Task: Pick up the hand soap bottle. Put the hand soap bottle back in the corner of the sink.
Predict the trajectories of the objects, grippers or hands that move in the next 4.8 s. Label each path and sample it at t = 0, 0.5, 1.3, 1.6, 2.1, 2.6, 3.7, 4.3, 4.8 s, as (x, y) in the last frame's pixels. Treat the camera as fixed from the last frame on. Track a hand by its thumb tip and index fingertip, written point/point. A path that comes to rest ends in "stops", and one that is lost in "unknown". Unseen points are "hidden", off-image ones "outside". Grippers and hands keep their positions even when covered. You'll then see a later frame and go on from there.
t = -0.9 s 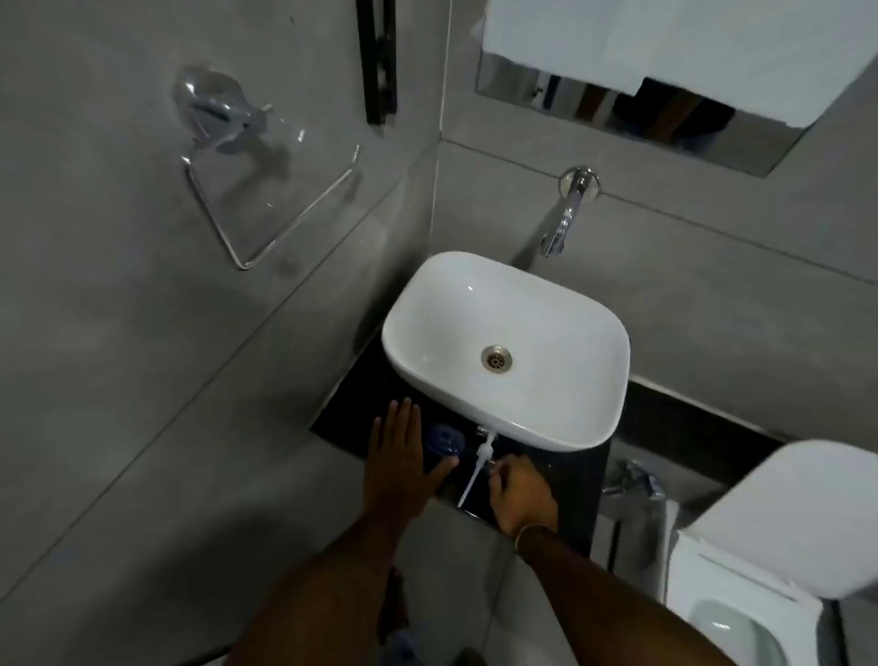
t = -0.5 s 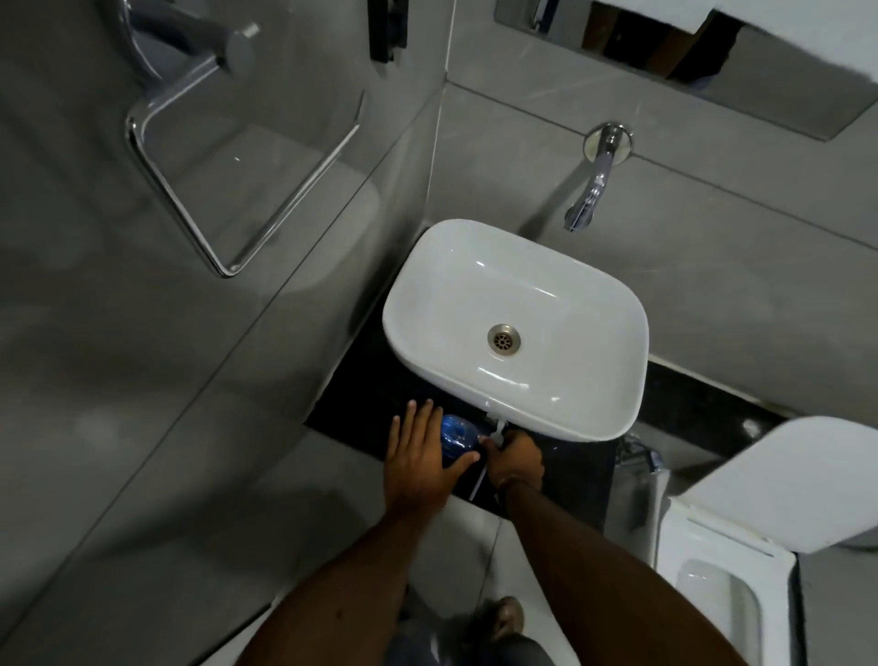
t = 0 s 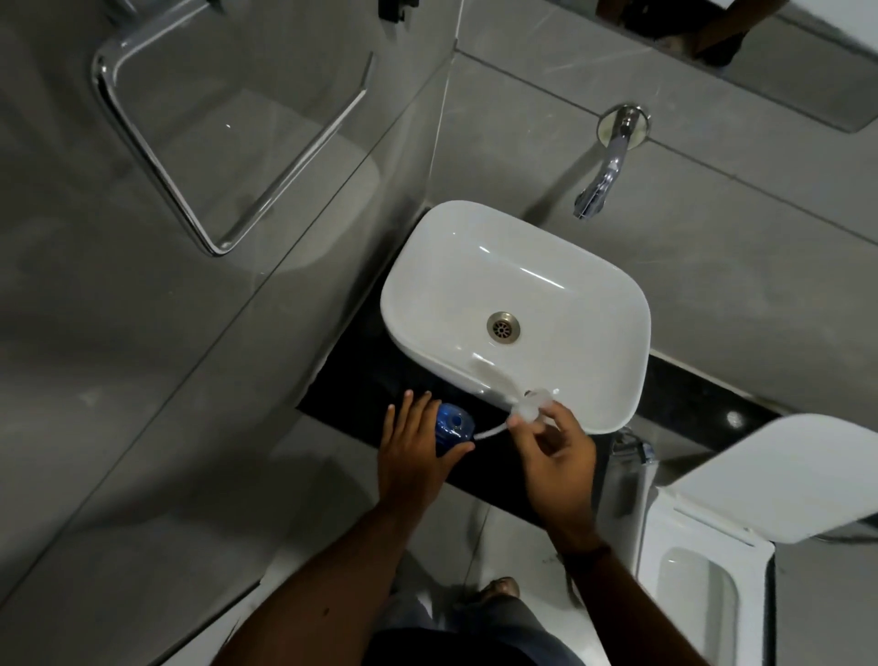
blue hand soap bottle: (453, 426) (450, 425) (449, 424) (447, 423) (447, 418) (448, 416) (449, 422) (451, 427) (381, 381)
white soap pump with tube: (527, 409) (479, 402) (463, 418) (458, 422) (459, 419) (457, 417) (459, 419) (458, 419) (386, 372)
left hand: (470, 440)/(431, 403) (469, 438)/(432, 404) (455, 429)/(432, 404) (457, 435)/(433, 405) (460, 434)/(434, 409) (460, 436)/(433, 404) (454, 438)/(433, 407) (471, 438)/(439, 407) (401, 392)/(365, 359)
right hand: (514, 422)/(520, 416) (471, 418)/(473, 395) (448, 438)/(477, 433) (454, 437)/(469, 420) (438, 426)/(461, 425) (437, 436)/(464, 424) (449, 434)/(469, 413) (475, 430)/(467, 425) (404, 380)/(395, 380)

